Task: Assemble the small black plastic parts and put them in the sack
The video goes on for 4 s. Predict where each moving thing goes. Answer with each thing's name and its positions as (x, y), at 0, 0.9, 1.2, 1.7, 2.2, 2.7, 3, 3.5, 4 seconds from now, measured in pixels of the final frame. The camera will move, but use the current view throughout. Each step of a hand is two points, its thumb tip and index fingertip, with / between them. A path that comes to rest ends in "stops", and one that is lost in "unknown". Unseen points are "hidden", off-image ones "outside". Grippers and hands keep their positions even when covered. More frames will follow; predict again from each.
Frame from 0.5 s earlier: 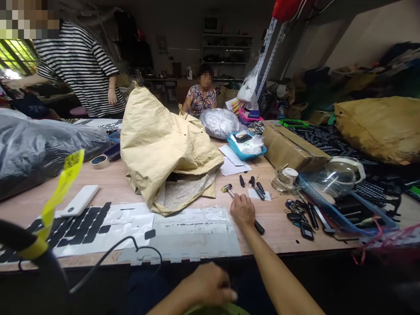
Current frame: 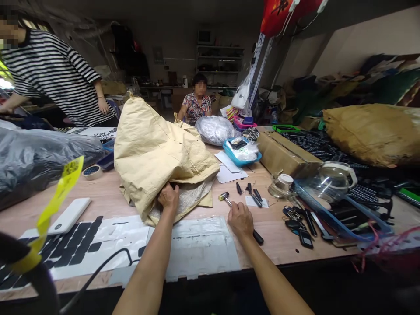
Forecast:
small hammer with black handle: (241, 218) (241, 217) (241, 216) (241, 216) (241, 215) (242, 212) (226, 236) (222, 241) (233, 222)
left hand: (175, 186)/(171, 187) (201, 232)/(203, 229) (204, 232)/(205, 227) (205, 231)/(205, 226) (202, 228)/(204, 223) stops
right hand: (233, 209)/(230, 204) (232, 207)/(230, 204) (232, 207)/(231, 204) (232, 207)/(231, 204) (232, 207)/(231, 203) (235, 205)/(231, 201) (224, 232)/(217, 219) (221, 240)/(211, 226) (231, 220)/(225, 209)

